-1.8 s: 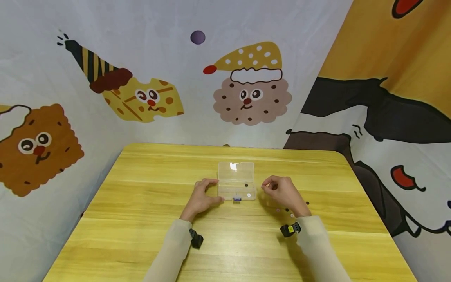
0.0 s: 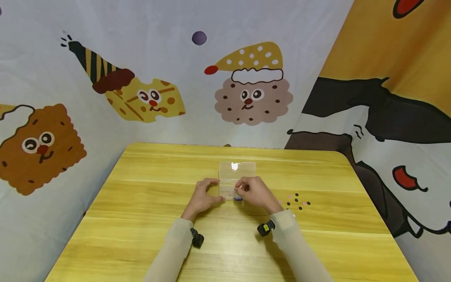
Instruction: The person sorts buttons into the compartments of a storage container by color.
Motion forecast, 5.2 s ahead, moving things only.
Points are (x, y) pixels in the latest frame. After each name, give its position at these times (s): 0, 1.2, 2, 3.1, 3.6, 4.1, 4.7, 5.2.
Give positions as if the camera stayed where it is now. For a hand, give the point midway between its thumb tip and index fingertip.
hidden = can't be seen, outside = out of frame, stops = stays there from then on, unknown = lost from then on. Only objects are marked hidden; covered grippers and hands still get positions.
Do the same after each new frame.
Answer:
right hand: (237, 191) (262, 194) (284, 197) (305, 210) stops

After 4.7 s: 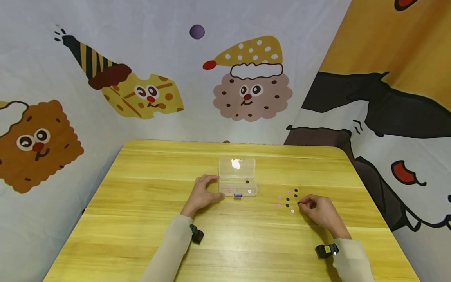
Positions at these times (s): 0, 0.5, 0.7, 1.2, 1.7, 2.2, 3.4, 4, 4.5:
black button: (299, 203) (298, 203) (290, 198) (290, 198) (290, 198) (290, 198) (290, 198) hidden hidden
black button: (288, 205) (288, 205) (288, 205) (288, 205) (287, 205) (287, 204) (288, 203) (284, 198) (273, 190)
right hand: (303, 206) (302, 206) (303, 206) (300, 204) (292, 206) (289, 207) (291, 207) (288, 201) (275, 193)

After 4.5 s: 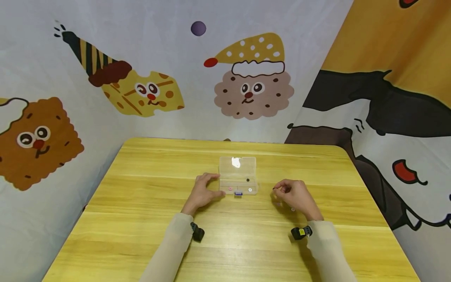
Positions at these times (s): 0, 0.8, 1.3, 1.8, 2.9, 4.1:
black button: (273, 189) (254, 177) (251, 176) (251, 181) stops
right hand: (276, 191) (257, 180) (254, 178) (256, 179) (282, 187) (309, 196)

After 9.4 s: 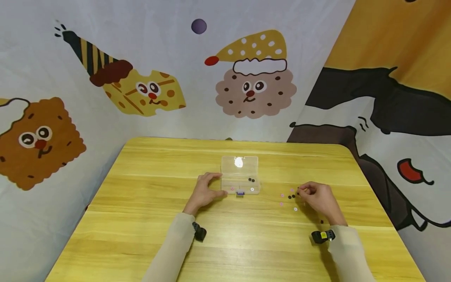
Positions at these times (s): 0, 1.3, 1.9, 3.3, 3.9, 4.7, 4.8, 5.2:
black button: (322, 222) (322, 222) (330, 225) (329, 223) (323, 216) (303, 199) (300, 198) (290, 190)
right hand: (301, 192) (326, 209) (333, 229) (332, 226) (326, 219) (306, 203) (304, 201) (293, 193)

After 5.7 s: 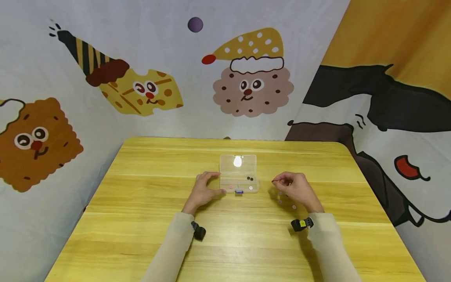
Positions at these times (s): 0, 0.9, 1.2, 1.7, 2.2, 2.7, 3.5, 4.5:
black button: (273, 181) (251, 173) (250, 173) (248, 178) stops
right hand: (275, 184) (254, 176) (253, 176) (253, 175) (264, 174) (282, 175) (313, 183) (307, 196)

